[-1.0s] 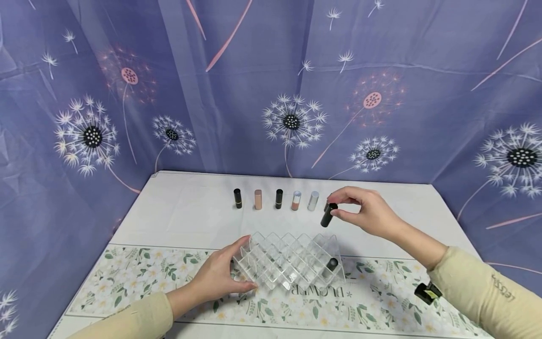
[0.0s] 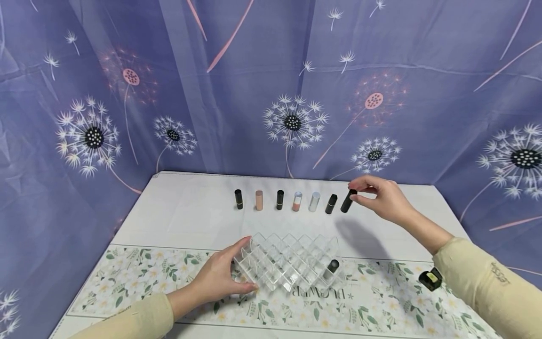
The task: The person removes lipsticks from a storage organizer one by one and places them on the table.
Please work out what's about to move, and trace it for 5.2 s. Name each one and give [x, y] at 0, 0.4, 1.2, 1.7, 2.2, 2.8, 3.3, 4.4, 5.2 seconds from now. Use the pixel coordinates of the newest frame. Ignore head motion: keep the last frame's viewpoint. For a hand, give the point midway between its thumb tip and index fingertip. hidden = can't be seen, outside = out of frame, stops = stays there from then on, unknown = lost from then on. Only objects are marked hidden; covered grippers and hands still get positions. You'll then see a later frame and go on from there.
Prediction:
right hand: [354, 192] [353, 192] [352, 194] [352, 196] [352, 197] [352, 197] [353, 198] [341, 211] [336, 240]

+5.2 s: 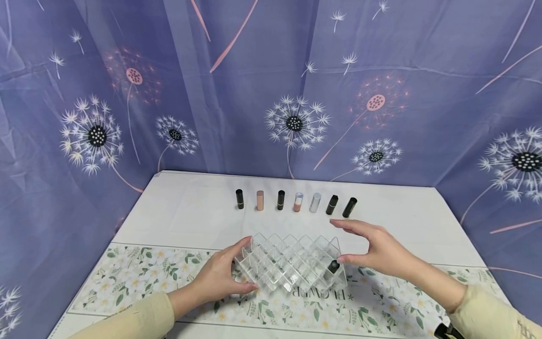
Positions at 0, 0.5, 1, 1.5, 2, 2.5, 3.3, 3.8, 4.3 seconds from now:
black lipstick with metallic band: [331, 270] [331, 270] [331, 270] [331, 270] [335, 264] [342, 249] [357, 221] [367, 211] [372, 207]
right hand: [337, 240] [335, 256] [336, 264] [335, 266] [339, 260] [350, 242] [365, 215] [374, 205] [378, 199]

